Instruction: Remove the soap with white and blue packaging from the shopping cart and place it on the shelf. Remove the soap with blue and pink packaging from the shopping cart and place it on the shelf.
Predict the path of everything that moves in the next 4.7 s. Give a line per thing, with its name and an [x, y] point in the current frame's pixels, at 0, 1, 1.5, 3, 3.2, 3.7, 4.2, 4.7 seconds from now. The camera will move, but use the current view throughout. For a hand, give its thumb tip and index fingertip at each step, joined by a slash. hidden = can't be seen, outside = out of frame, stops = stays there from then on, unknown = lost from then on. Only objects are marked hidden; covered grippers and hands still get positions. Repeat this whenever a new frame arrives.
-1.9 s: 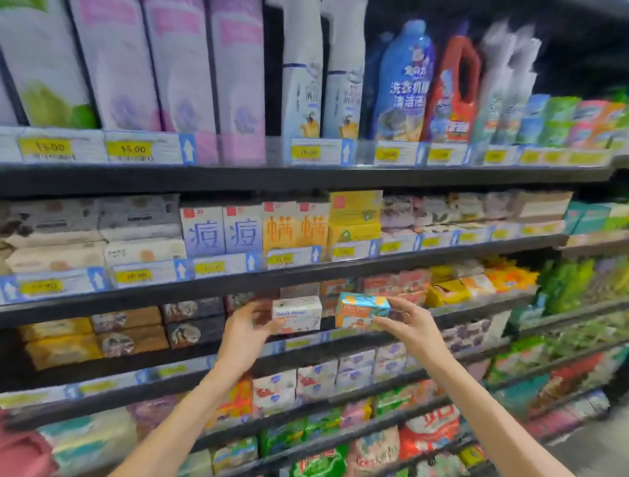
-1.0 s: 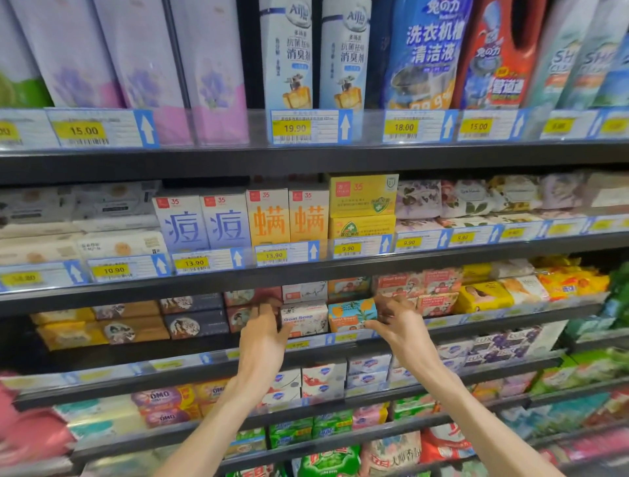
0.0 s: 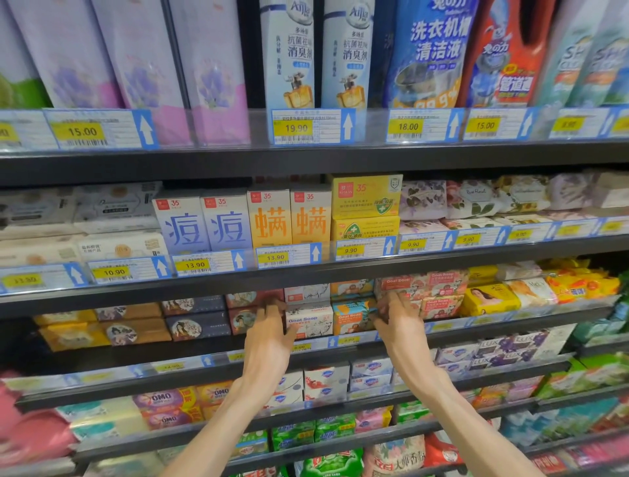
left hand: [296, 321]/[280, 311] [292, 332]/[277, 316] outside unknown
right hand: [376, 320]/[379, 311] [336, 354]/[328, 337] outside unknown

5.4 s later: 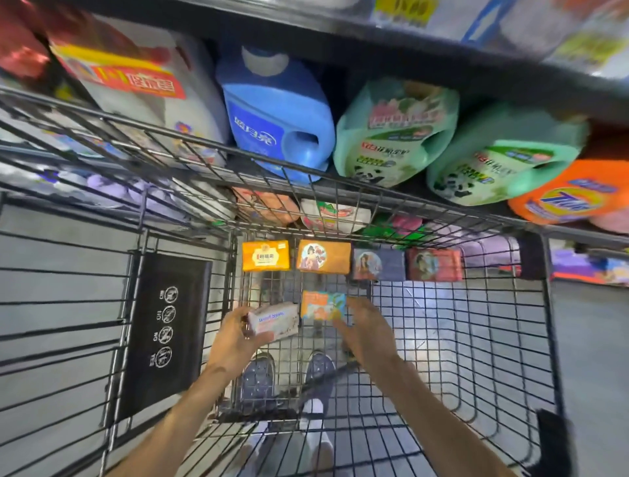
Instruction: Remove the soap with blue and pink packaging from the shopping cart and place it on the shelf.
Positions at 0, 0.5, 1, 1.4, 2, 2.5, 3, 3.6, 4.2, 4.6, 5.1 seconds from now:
white Goat Soap box: [274, 321] [263, 327] [290, 318] outside hidden hidden hidden hidden hidden hidden hidden
blue and orange soap box: [323, 306] [321, 310] [369, 307] outside hidden hidden hidden hidden hidden hidden hidden
left hand: [272, 340]/[256, 316] [261, 343]/[243, 320] [279, 338]/[266, 319] [620, 408]/outside unknown
right hand: [334, 317]/[346, 299] [316, 327]/[340, 297] [382, 324]/[402, 312] outside unknown

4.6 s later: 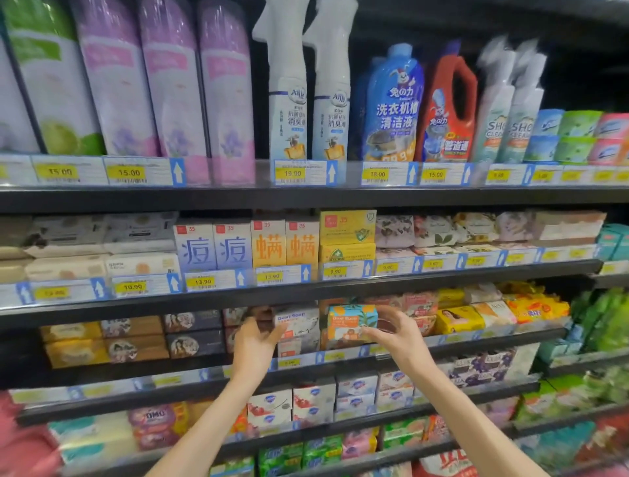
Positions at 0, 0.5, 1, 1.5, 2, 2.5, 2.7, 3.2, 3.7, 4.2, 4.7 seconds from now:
blue and orange soap box: [352, 323] [343, 319] [342, 315] [344, 313] [347, 317] hidden hidden hidden hidden hidden hidden
left hand: [284, 323]/[267, 326] [283, 322]/[263, 319] [286, 323]/[268, 321] [287, 326]/[268, 320] [208, 432]/[192, 406] outside unknown
right hand: [362, 330]/[372, 309] [352, 320]/[364, 308] [354, 315]/[369, 306] [359, 326]/[366, 325] [263, 407]/[258, 387] outside unknown

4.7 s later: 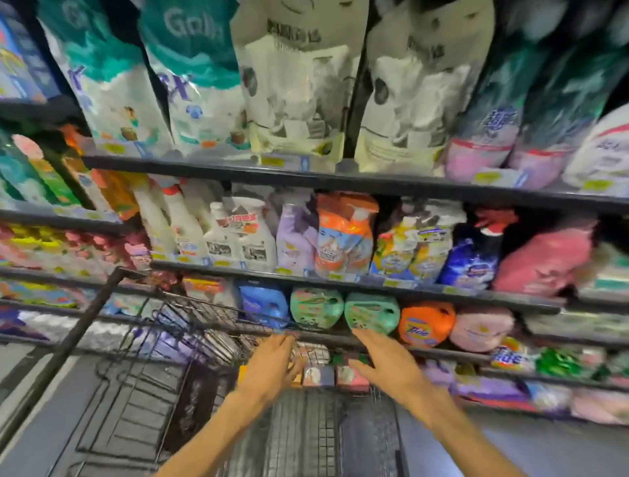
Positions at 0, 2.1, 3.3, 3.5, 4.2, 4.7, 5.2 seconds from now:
dark blue soap box: [318, 377] [299, 392] [406, 321] [522, 334] outside outside outside
pink soap box: [352, 377] [345, 376] [486, 365] outside outside outside outside
left hand: [306, 355]/[296, 338] [296, 400]/[292, 385] [398, 324]/[392, 303] [499, 337]/[502, 312] outside outside outside
right hand: [350, 360]/[354, 326] [340, 377]/[355, 371] [511, 393]/[524, 373] outside outside outside outside

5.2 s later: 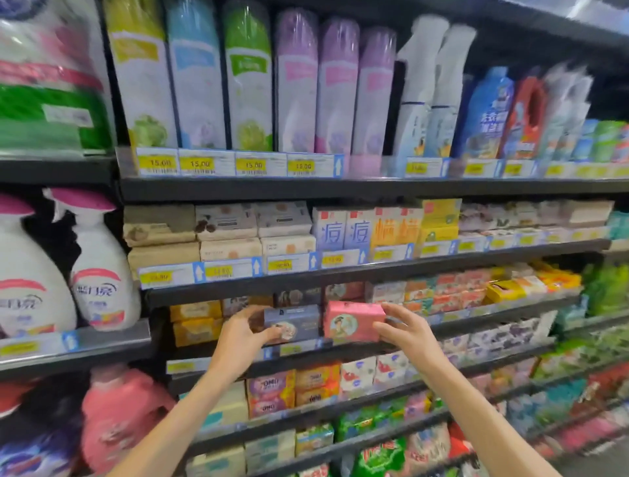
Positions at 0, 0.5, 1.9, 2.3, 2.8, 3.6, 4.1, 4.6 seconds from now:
dark blue soap box: [292, 324] [303, 326] [303, 324] [304, 325] [305, 326] hidden hidden hidden
left hand: [284, 329]/[271, 311] [293, 327]/[277, 321] [290, 324]/[279, 320] [290, 325]/[279, 321] [294, 324]/[280, 320] outside unknown
right hand: [376, 327]/[378, 310] [379, 314]/[379, 298] [367, 317]/[369, 313] [345, 341]/[340, 329] [343, 341]/[337, 330] outside unknown

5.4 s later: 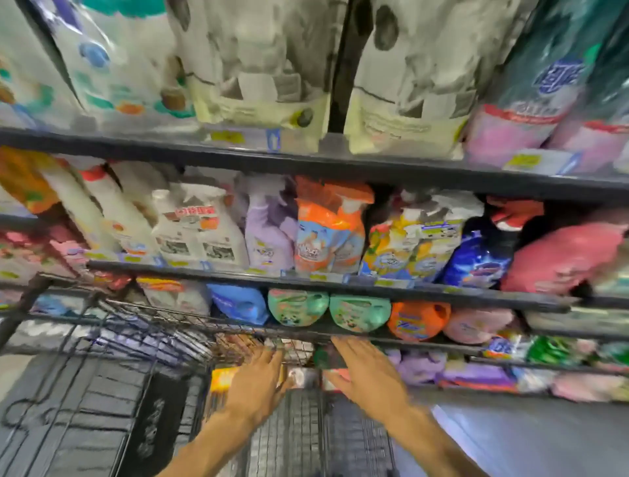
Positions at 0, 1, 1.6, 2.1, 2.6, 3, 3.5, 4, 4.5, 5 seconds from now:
dark blue soap box: [304, 379] [304, 379] [297, 399] [282, 407] [281, 401] [307, 364] [567, 362] outside outside outside
pink soap box: [334, 380] [334, 380] [333, 379] [332, 391] [329, 394] [389, 376] outside outside outside outside
left hand: [286, 403]/[275, 375] [287, 384]/[297, 362] [291, 410]/[290, 391] [277, 420]/[274, 403] [273, 417]/[271, 397] [292, 378]/[290, 353] [577, 390]/[547, 329] outside outside outside
right hand: [329, 374]/[334, 348] [321, 409]/[330, 390] [342, 376]/[345, 356] [337, 382]/[339, 371] [333, 397]/[334, 391] [389, 393]/[407, 374] outside unknown

